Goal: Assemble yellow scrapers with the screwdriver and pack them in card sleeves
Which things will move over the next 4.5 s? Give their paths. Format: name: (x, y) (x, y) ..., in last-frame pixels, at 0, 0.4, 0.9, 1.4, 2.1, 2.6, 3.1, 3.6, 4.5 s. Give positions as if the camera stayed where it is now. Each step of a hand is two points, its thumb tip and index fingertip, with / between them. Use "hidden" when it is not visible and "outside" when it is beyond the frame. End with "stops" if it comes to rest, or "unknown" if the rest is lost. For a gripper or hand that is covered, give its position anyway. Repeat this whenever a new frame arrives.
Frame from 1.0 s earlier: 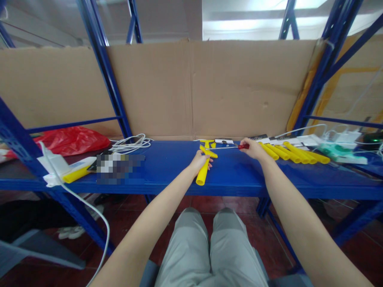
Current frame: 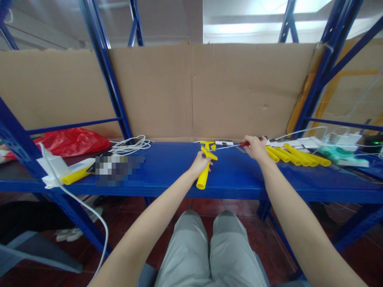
yellow scraper: (205, 170) (192, 169) (189, 163) stops
red-handled screwdriver: (242, 144) (235, 144) (230, 147) (231, 149) stops
left hand: (210, 158)/(208, 153) (200, 157)/(198, 151) (196, 155)/(195, 149) (197, 156)/(196, 148) (195, 156)/(194, 148) stops
right hand: (245, 145)/(242, 145) (238, 145)/(235, 144) (232, 148)/(230, 147) (232, 151)/(229, 149) (230, 150)/(232, 150) stops

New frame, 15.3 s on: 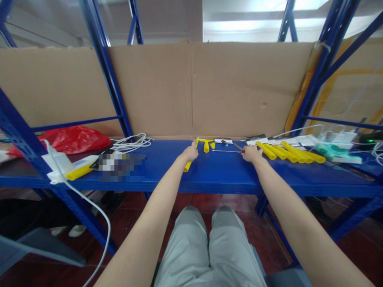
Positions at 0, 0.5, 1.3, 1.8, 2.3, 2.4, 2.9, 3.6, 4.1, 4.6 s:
yellow scraper: (191, 159) (195, 152) (181, 162) stops
black and white card sleeve: (223, 141) (223, 141) (223, 141) (223, 141) (223, 141) (223, 141) (223, 142) (240, 126) (248, 128) (255, 131)
left hand: (197, 150)/(195, 144) (197, 155)/(196, 149) (197, 155)/(201, 152) (199, 159)/(204, 158) (202, 161)/(207, 160) stops
right hand: (242, 152)/(242, 150) (240, 153)/(239, 150) (237, 152)/(237, 147) (229, 153)/(226, 156) (224, 145)/(224, 148) (226, 142)/(228, 142) (221, 141)/(227, 140) (240, 130)/(247, 126) (248, 128)/(257, 123) (256, 134)/(264, 130)

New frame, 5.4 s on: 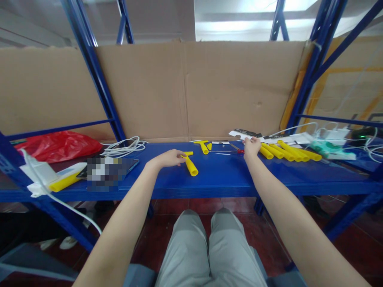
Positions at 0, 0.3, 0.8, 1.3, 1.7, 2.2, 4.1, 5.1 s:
yellow scraper: (189, 163) (192, 159) (192, 160) (192, 160) (191, 161) hidden (189, 148) (187, 149)
black and white card sleeve: (244, 135) (242, 135) (241, 134) (239, 134) (239, 134) (235, 132) (203, 153) (202, 151)
left hand: (186, 158)/(188, 157) (171, 155)/(171, 152) (175, 151)/(172, 148) (178, 147)/(176, 144) (187, 139)/(185, 141) unknown
right hand: (246, 138)/(250, 135) (245, 137)/(248, 135) (244, 138)/(246, 136) (243, 137)/(245, 136) (243, 136)/(247, 137) (242, 135)/(245, 136) (212, 153)/(213, 151) (210, 152)/(215, 150)

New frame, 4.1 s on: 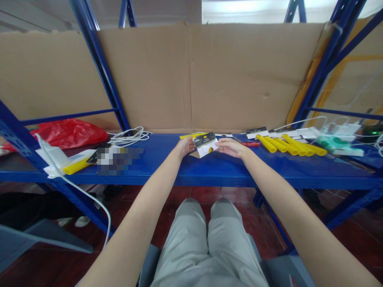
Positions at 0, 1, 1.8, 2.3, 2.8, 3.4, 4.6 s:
yellow scraper: (191, 140) (189, 140) (199, 141) (204, 141) (216, 148) (221, 152) (217, 152)
black and white card sleeve: (205, 144) (204, 142) (206, 145) (209, 137) (207, 140) (209, 144) (205, 144)
left hand: (193, 136)/(197, 136) (190, 137)/(190, 135) (193, 136)/(197, 135) (194, 136)/(198, 135) (195, 134)/(201, 136) (203, 141)/(204, 140) (203, 145)/(201, 140)
right hand: (214, 145)/(215, 143) (212, 143)/(217, 142) (213, 142)/(221, 144) (217, 134)/(224, 140) (215, 136)/(222, 140) (218, 141)/(221, 140) (213, 148)/(213, 137)

